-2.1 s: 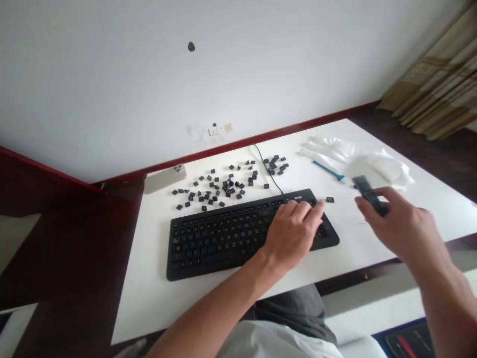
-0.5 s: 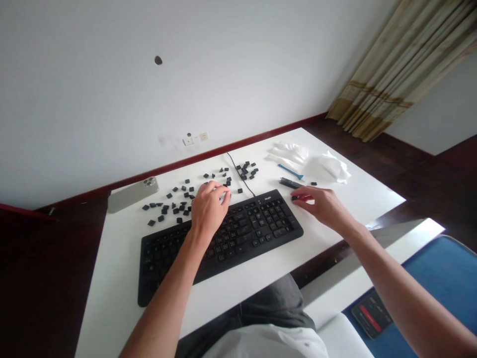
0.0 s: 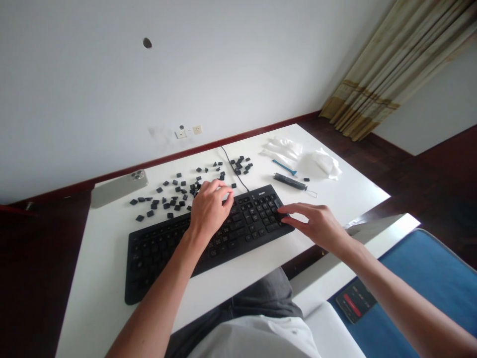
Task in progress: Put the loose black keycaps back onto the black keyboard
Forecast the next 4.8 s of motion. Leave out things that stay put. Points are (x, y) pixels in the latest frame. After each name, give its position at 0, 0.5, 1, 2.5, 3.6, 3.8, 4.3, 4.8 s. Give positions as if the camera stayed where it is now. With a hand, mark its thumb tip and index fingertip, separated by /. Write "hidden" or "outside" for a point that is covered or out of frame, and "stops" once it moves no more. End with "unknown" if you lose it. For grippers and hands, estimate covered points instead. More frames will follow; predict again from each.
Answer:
dark keycap puller tool: (290, 182) (290, 182) (290, 182) (290, 182) (316, 181) (298, 196) (301, 209) (316, 201)
left hand: (231, 193)/(232, 194) (231, 193)/(233, 194) (231, 192)/(233, 194) (243, 198)/(246, 201) (260, 210)/(264, 207) (272, 217)/(269, 203) (264, 209)/(264, 207) (282, 236)/(277, 212)
right hand: (283, 218)/(277, 212) (284, 219)/(277, 223) (284, 220)/(275, 224) (284, 224)/(272, 225) (306, 184)/(307, 183) (296, 197)/(295, 192) (275, 217)/(271, 206) (293, 208)/(287, 202)

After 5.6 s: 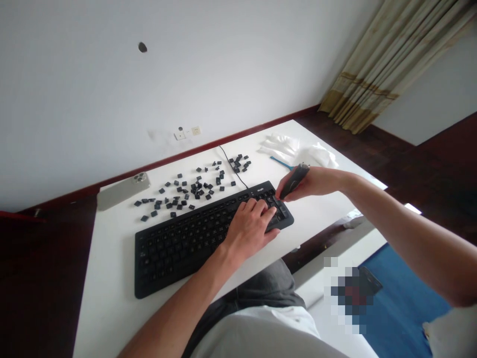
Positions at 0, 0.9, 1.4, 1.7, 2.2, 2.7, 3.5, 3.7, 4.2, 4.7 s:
dark keycap puller tool: (294, 181) (307, 186) (302, 185) (302, 183) (303, 183) (311, 194) (298, 209) (293, 211) (301, 211) (305, 218)
left hand: (278, 229)/(275, 210) (278, 229)/(275, 209) (278, 229)/(275, 209) (278, 229)/(275, 209) (277, 228)/(272, 201) (279, 220)/(272, 205) (278, 219)/(270, 195) (282, 216)/(278, 192) (282, 209)/(287, 193) (282, 210)/(288, 195)
right hand: (285, 199)/(277, 198) (286, 199)/(282, 195) (280, 198)/(279, 195) (284, 201)/(278, 196) (286, 199)/(282, 195) (288, 203)/(284, 198) (286, 216)/(277, 214) (282, 220)/(280, 222) (280, 206)/(283, 219) (283, 208)/(282, 221)

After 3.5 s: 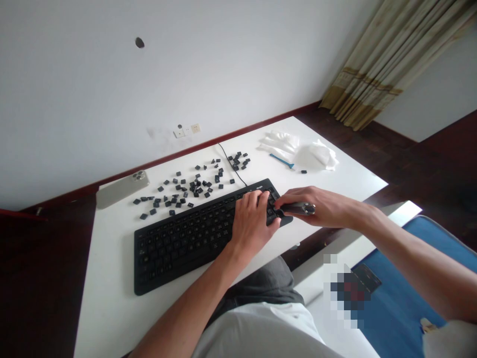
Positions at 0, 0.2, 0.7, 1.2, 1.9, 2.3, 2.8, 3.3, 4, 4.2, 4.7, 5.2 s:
dark keycap puller tool: (297, 208) (292, 210) (299, 209) (303, 216) (338, 202) (271, 170) hidden hidden (267, 176) stops
black keycap: hidden hidden hidden hidden hidden hidden hidden (232, 162) (279, 198) (276, 195) stops
left hand: (276, 217)/(269, 194) (281, 215)/(276, 190) (281, 207)/(286, 192) (281, 209)/(287, 194) (285, 206)/(285, 191) (243, 189)/(242, 179) (217, 168)/(218, 168) (209, 167)/(213, 169) (227, 169)/(230, 167) (262, 188)/(261, 190) (274, 197)/(270, 199) (279, 195)/(272, 198)
right hand: (284, 214)/(275, 213) (280, 219)/(278, 220) (279, 205)/(281, 217) (282, 206)/(281, 219) (320, 189)/(313, 201) (270, 174)/(274, 175) (228, 164)/(221, 168) (233, 162)/(227, 163) (279, 200)/(278, 198) (276, 199)/(276, 196) (274, 198)/(274, 194) (276, 198)/(275, 192)

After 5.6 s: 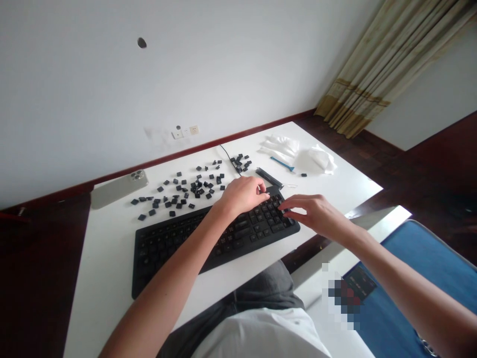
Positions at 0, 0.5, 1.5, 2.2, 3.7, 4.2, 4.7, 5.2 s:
left hand: (269, 196)/(265, 195) (267, 196)/(263, 196) (266, 196)/(262, 195) (263, 198)/(261, 196) (284, 242)/(277, 192) (280, 239)/(276, 192) (275, 226)/(267, 183) (124, 197)/(127, 202)
right hand: (286, 212)/(279, 211) (283, 211)/(278, 213) (283, 213)/(279, 213) (283, 213)/(278, 215) (294, 192)/(284, 188) (277, 177)/(279, 176) (278, 171)/(280, 169) (182, 166)/(183, 167)

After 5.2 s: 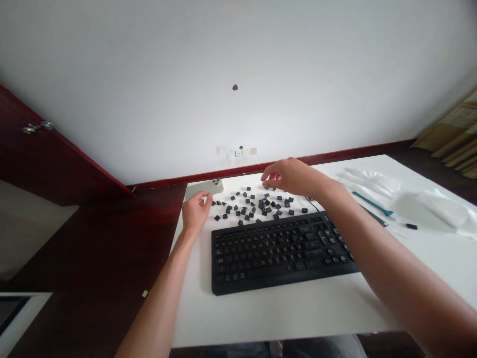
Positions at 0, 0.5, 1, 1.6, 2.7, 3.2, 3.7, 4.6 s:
left hand: (211, 197)/(210, 202) (221, 202)/(221, 204) (230, 208)/(229, 208) (225, 200)/(223, 206) stops

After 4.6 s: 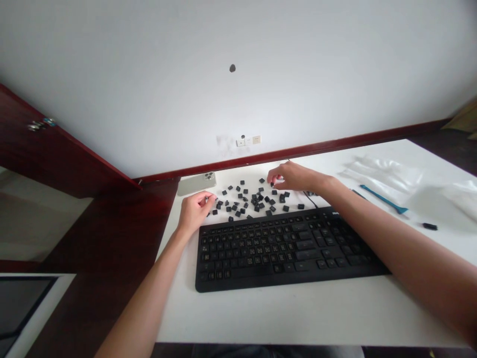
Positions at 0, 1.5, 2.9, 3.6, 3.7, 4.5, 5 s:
black keycap: (272, 184) (246, 220) (245, 219) (279, 240) (277, 239) (275, 239) hidden
left hand: (215, 197)/(214, 203) (247, 222)/(250, 225) (243, 219)/(247, 215) (225, 201)/(226, 200) stops
right hand: (276, 185)/(269, 185) (254, 225)/(237, 218) (256, 221)/(243, 217) (286, 239)/(278, 238) (285, 240)/(276, 240) (281, 241)/(277, 250) (283, 253)/(273, 248)

